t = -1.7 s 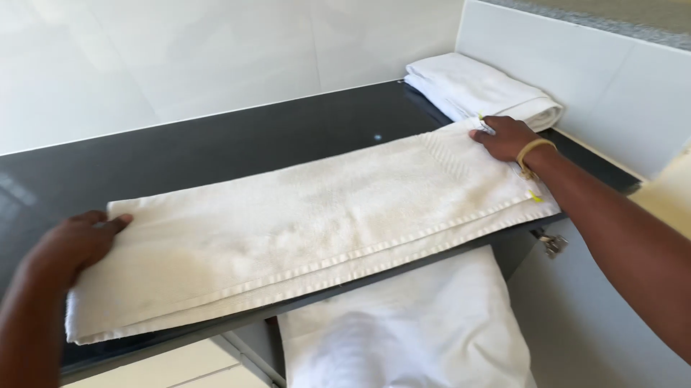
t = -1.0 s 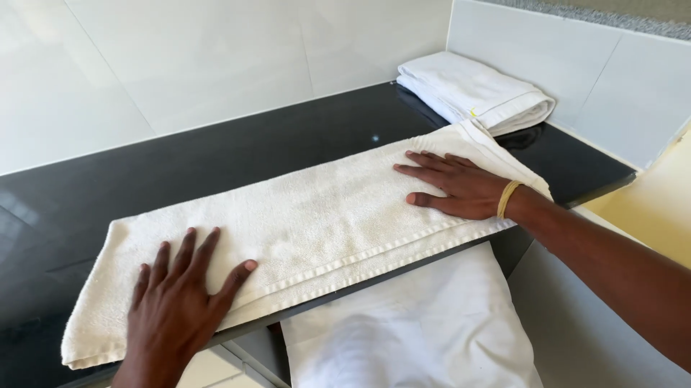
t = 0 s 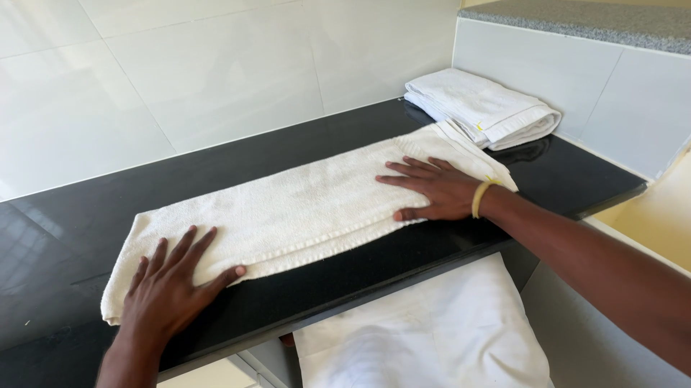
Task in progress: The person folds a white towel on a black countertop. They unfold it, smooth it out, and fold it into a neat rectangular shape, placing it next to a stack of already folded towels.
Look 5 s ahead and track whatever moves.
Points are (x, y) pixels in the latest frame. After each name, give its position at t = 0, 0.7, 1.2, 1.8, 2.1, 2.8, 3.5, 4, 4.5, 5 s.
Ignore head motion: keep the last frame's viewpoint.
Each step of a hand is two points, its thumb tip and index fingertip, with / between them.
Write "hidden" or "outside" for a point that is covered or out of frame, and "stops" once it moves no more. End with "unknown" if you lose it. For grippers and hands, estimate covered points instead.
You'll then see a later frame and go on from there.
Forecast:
white towel: (313, 208) (299, 210) (293, 230) (298, 206) (255, 202) (292, 208) (252, 210) (268, 225) (288, 219) (297, 228)
left hand: (238, 273)/(213, 227) (246, 241)/(224, 237) (312, 184)/(314, 171) (332, 163)/(339, 150) (369, 163)/(365, 150) (311, 157)/(303, 150) (220, 173)/(203, 163) (171, 197)/(147, 189) (212, 226)/(179, 215) (224, 253)/(192, 232)
right hand: (397, 221)/(380, 179) (332, 150)/(372, 156) (311, 198)/(323, 171) (239, 285)/(244, 235) (205, 302)/(218, 242) (266, 321)/(241, 272) (239, 279)/(231, 232) (308, 220)/(311, 183) (343, 203)/(338, 173) (370, 197)/(357, 168)

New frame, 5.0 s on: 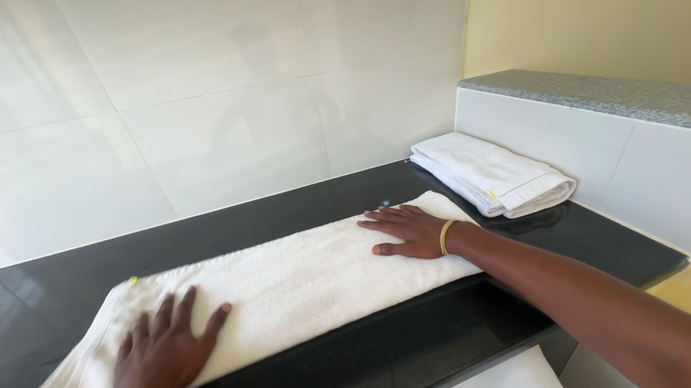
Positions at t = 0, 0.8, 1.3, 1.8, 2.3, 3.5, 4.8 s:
white towel: (302, 282) (315, 288) (321, 306) (322, 308) (328, 314) (364, 302) (397, 299)
left hand: (226, 309)/(193, 286) (246, 375)/(247, 319) (200, 317)/(197, 297) (146, 317)/(144, 311) (164, 346)/(145, 316) (315, 287)/(308, 244) (381, 267)/(393, 245)
right hand: (377, 251)/(362, 221) (433, 310)/(404, 254) (426, 257)/(414, 230) (413, 230)/(415, 221) (432, 249)/(429, 234) (448, 214)/(450, 177) (469, 166)/(464, 160)

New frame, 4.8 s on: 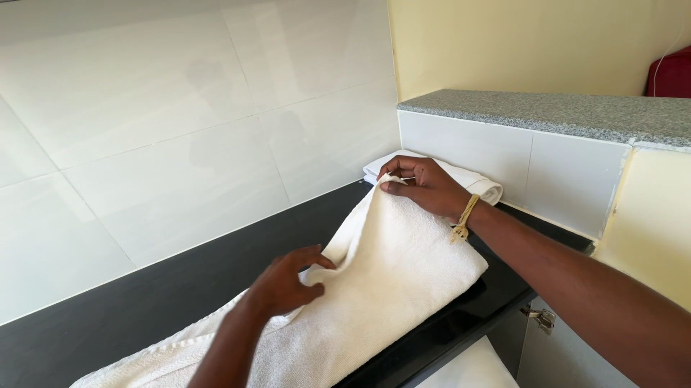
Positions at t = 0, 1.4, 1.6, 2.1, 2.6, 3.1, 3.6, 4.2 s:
white towel: (329, 318) (316, 303) (310, 305) (292, 324) (280, 307) (263, 294) (256, 268) (266, 261)
left hand: (318, 290)/(329, 267) (189, 359)/(185, 334) (162, 381)/(154, 358) (130, 358)/(119, 352) (133, 342)/(124, 337) (137, 311)/(129, 307) (144, 281)/(134, 274) (162, 272)/(158, 275)
right hand: (382, 189)/(378, 184) (394, 166)/(389, 161) (394, 165)/(389, 160) (380, 235)/(382, 217) (361, 233)/(366, 217) (353, 220)/(361, 205) (346, 208)/(352, 192) (344, 204)/(351, 191)

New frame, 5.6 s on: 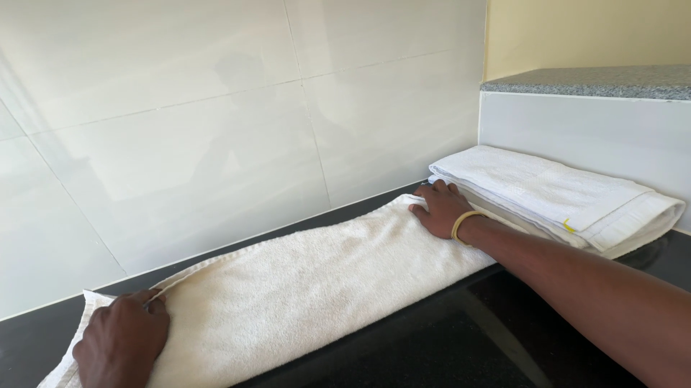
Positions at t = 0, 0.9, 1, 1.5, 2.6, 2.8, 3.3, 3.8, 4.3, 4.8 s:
white towel: (308, 280) (313, 293) (314, 311) (338, 378) (330, 378) outside outside (331, 378) stops
left hand: (157, 302)/(154, 297) outside outside outside outside outside outside outside outside outside
right hand: (412, 211)/(419, 195) (569, 271)/(555, 257) (608, 295)/(587, 281) outside outside outside outside outside outside outside

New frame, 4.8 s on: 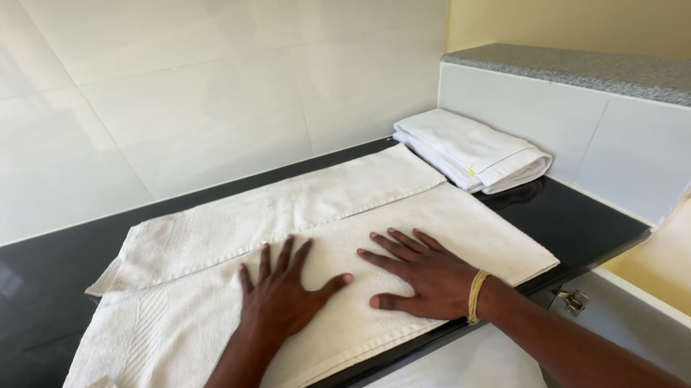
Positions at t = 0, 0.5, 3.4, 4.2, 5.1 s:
white towel: (313, 253) (313, 253) (316, 249) (312, 222) (312, 230)
left hand: (351, 283)/(308, 241) (287, 270)/(247, 247) (165, 264)/(163, 267) (137, 181)/(144, 185) (259, 208)/(217, 199)
right hand: (374, 305)/(361, 253) (358, 273)/(356, 233) (430, 193)/(426, 183) (378, 108)/(380, 106) (337, 185)/(353, 157)

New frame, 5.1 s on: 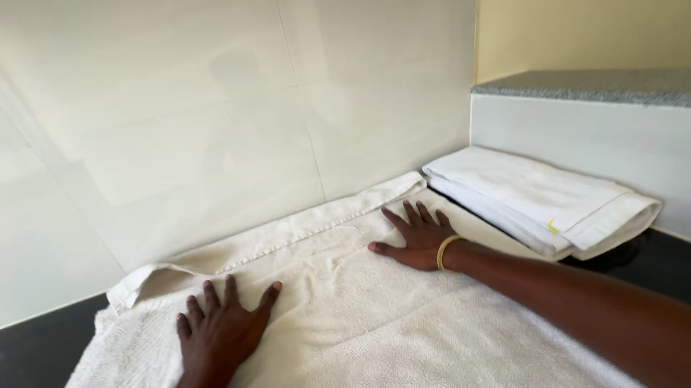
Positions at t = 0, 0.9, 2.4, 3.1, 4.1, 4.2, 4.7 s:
white towel: (345, 313) outside (341, 321) (343, 306) stops
left hand: (277, 285)/(221, 274) (287, 327)/(225, 309) (264, 290)/(222, 265) (149, 306)/(158, 285) (239, 285)/(203, 272) (240, 283)/(204, 270) (209, 287)/(167, 286)
right hand: (372, 250)/(386, 211) (395, 289)/(405, 245) (386, 236)/(391, 219) (389, 215)/(394, 197) (385, 217)/(393, 196) (359, 234)/(365, 210) (371, 225)/(381, 204)

